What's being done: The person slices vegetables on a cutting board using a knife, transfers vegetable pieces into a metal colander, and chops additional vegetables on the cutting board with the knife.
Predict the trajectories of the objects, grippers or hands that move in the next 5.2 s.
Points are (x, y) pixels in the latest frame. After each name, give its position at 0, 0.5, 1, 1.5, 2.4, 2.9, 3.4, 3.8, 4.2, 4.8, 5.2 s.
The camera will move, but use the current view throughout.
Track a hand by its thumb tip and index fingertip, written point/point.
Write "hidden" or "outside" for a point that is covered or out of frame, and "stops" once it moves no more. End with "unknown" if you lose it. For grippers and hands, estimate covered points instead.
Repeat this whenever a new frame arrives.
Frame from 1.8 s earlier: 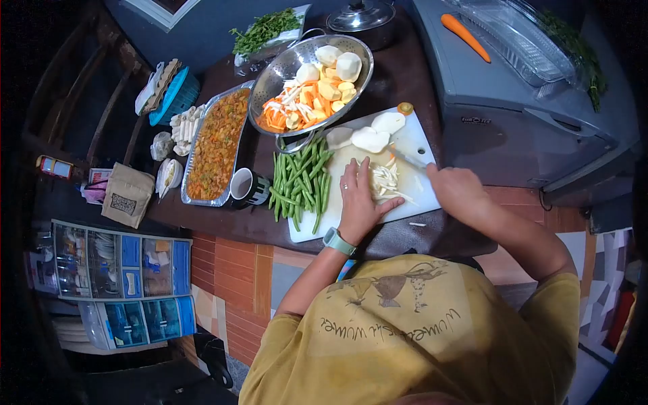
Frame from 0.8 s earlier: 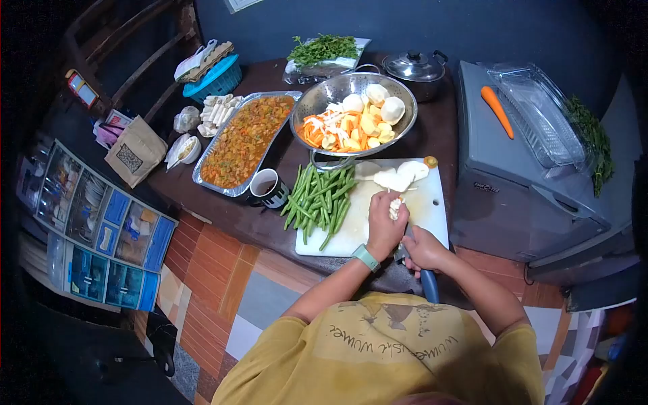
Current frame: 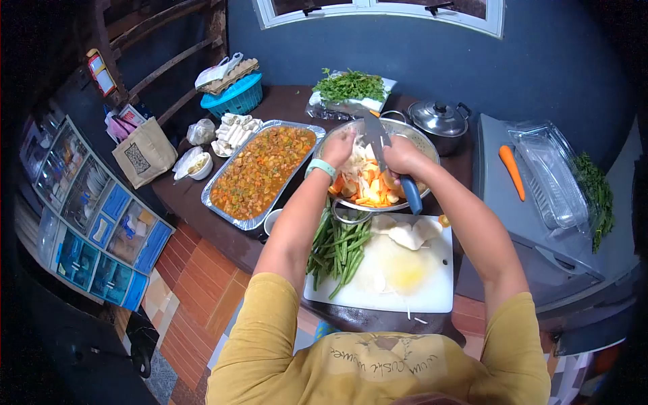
cleaver knife with blue handle: (379, 142) (379, 156) (436, 178) (491, 263) (415, 278) (423, 286) (417, 288) (409, 282) (411, 284) (418, 287) (423, 294)
stack of white vegetable slices: (405, 237) (405, 237) (405, 237) (414, 233) (376, 273) (379, 280) (382, 279) (391, 279) stops
left hand: (354, 130)/(349, 135) (356, 144)/(353, 135) (397, 189)/(398, 174) (402, 249)/(408, 228) (375, 276)/(377, 269) (399, 249)/(394, 245) (378, 277)/(380, 269) (393, 291)/(394, 278) (391, 290)/(388, 281) (378, 289)/(381, 279) (386, 295)/(383, 280)
right hand: (382, 155)/(383, 158) (384, 156)/(385, 165) (449, 185)/(447, 190) (500, 270)/(495, 274) (426, 291)/(430, 289) (436, 301)/(440, 300) (431, 305)/(435, 305) (425, 303)/(426, 300) (426, 308)/(427, 302) (437, 304)/(437, 301) (439, 311)/(441, 308)

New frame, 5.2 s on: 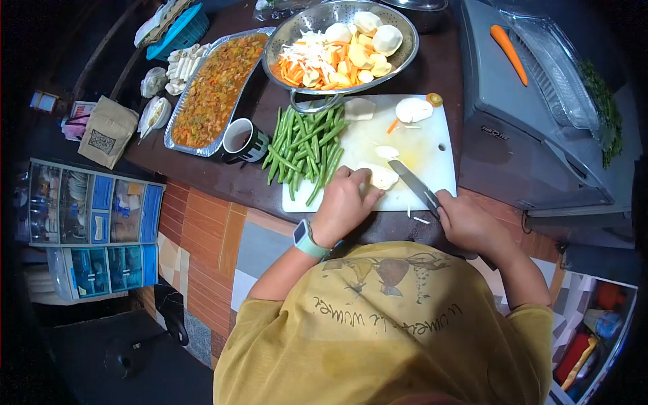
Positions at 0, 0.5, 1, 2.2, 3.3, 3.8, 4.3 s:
cleaver knife with blue handle: (419, 188) (421, 187) (416, 183) (395, 167) (391, 168) (396, 176) (389, 174)
stack of white vegetable slices: (380, 177) (383, 181) (385, 179) (389, 182) stops
left hand: (375, 193)/(368, 176) (380, 199)/(372, 178) (387, 186)/(381, 170) (386, 175)/(381, 172) (383, 177)/(379, 175) stops
right hand: (441, 211)/(444, 206) (442, 209)/(444, 204) (441, 205)/(439, 201) (424, 193)/(422, 191) (420, 193)/(417, 188) (431, 202)/(427, 196) (421, 200)/(418, 195)

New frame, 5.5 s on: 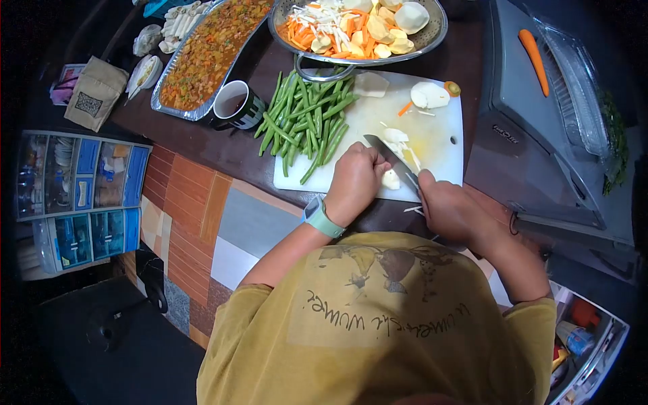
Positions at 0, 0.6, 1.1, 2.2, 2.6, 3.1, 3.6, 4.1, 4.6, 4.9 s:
cleaver knife with blue handle: (399, 166) (387, 157) (396, 164) (383, 157) (377, 158) (371, 155) (397, 160) (402, 169) (388, 162) (413, 161)
stack of white vegetable slices: (391, 176) (390, 177) (390, 177) (390, 174) (392, 167) (394, 156) (405, 155) (408, 156) (404, 157) (396, 166)
left hand: (387, 166)/(376, 166) (384, 168)/(375, 167) (383, 169)/(373, 169) (384, 185)/(380, 174) (386, 186)/(382, 176) (385, 186)/(380, 179) (392, 178)/(382, 172) (392, 181)/(384, 175) (389, 179)/(380, 172) (388, 182)/(391, 171)
right hand: (430, 195)/(427, 191) (410, 180)/(414, 175) (421, 189)/(424, 186) (411, 184)/(411, 178) (403, 187)/(404, 180) (395, 182)/(396, 174) (417, 187)/(421, 182) (420, 190)/(424, 184) (409, 188)/(410, 181) (433, 188)/(439, 184)

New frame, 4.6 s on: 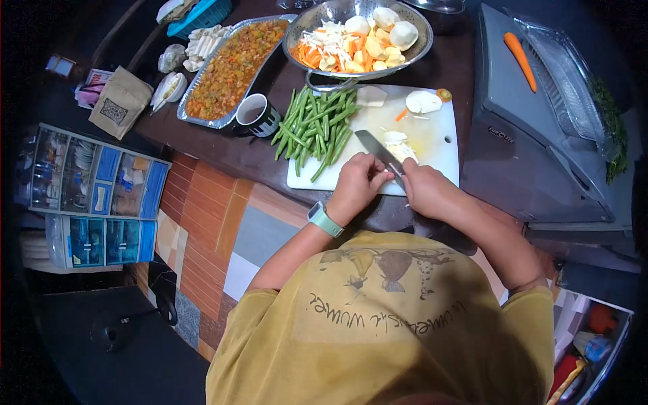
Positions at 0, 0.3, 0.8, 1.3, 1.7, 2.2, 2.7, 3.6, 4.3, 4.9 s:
cleaver knife with blue handle: (387, 159) (407, 153) (407, 166) (401, 177) (397, 171) (392, 167) (392, 170) (454, 146) (436, 170) (397, 117)
stack of white vegetable slices: (402, 155) (395, 163) (395, 168) (401, 158) (401, 157) (400, 156) (400, 157) (405, 157) (413, 159) (383, 75)
left hand: (390, 175)/(381, 169) (388, 178)/(391, 167) (384, 179)/(383, 173) (386, 178)/(383, 170) (387, 179)/(381, 173) (385, 176)/(379, 173) (383, 178)/(379, 175) (396, 130)/(399, 126) (417, 182)/(415, 132) (391, 81)/(375, 62)
right hand: (408, 181)/(409, 176) (427, 175)/(433, 173) (429, 187)/(433, 185) (430, 200)/(430, 199) (427, 195)/(426, 190) (420, 187)/(421, 184) (413, 188)/(420, 185) (469, 168)/(475, 167) (444, 180)/(446, 186) (396, 123)/(405, 121)

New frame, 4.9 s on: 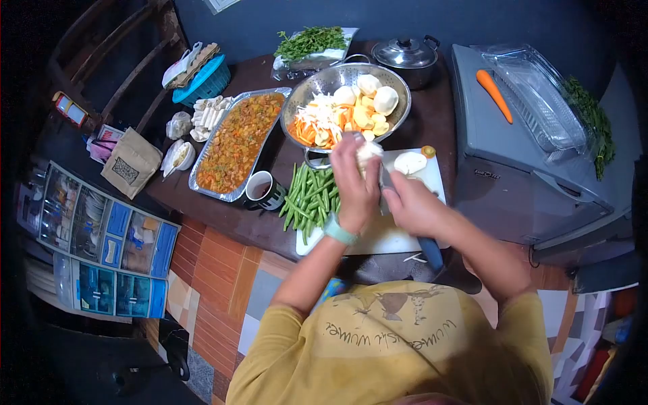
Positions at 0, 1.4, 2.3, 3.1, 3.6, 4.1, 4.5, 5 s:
cleaver knife with blue handle: (385, 187) (432, 220) (434, 229) (418, 215) (433, 203) (430, 213) (421, 223) (415, 220)
stack of white vegetable slices: (369, 153) (319, 111) stops
round white vegetable slices: (410, 162) (413, 158) (391, 205) (390, 207) (396, 206) (399, 203) (390, 216) (389, 217)
left hand: (376, 157)/(360, 141) (413, 164)/(412, 151) (401, 209)/(392, 200) (383, 218)/(375, 198) (379, 198)/(379, 185) (397, 213)/(392, 195) (388, 230)/(382, 213) (391, 231)/(382, 215)
right hand: (384, 193)/(392, 188) (444, 234)/(449, 236) (450, 250)/(454, 248) (429, 230)/(435, 230) (441, 219)/(446, 218) (440, 227)/(444, 228) (434, 239)/(438, 238) (436, 243)/(435, 239)

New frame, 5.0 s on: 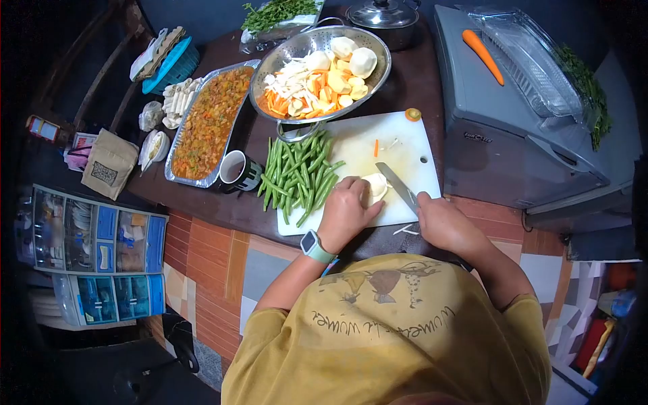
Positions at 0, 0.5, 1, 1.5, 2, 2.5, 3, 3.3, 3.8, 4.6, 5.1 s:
cleaver knife with blue handle: (403, 190) (403, 188) (400, 192) (384, 179) (387, 181) (388, 185) (388, 187) (379, 180) (382, 184) (381, 182) (367, 181)
left hand: (377, 203)/(366, 186) (370, 188)/(375, 180) (376, 191)/(377, 182) (377, 189)/(377, 184) (375, 188)/(375, 187) (373, 191)/(374, 187) (369, 190)/(373, 185) (367, 190)/(371, 185) (367, 191)/(368, 188) (375, 206)/(366, 184) (375, 205)/(367, 188)
right hand: (427, 214)/(426, 209) (427, 212)/(428, 208) (421, 215)/(425, 211) (411, 205)/(408, 202) (417, 210)/(415, 203) (419, 209)/(416, 205) (418, 213)/(416, 207) (409, 200)/(407, 196) (409, 205)/(409, 201) (403, 199)/(410, 196) (391, 202)/(392, 199)

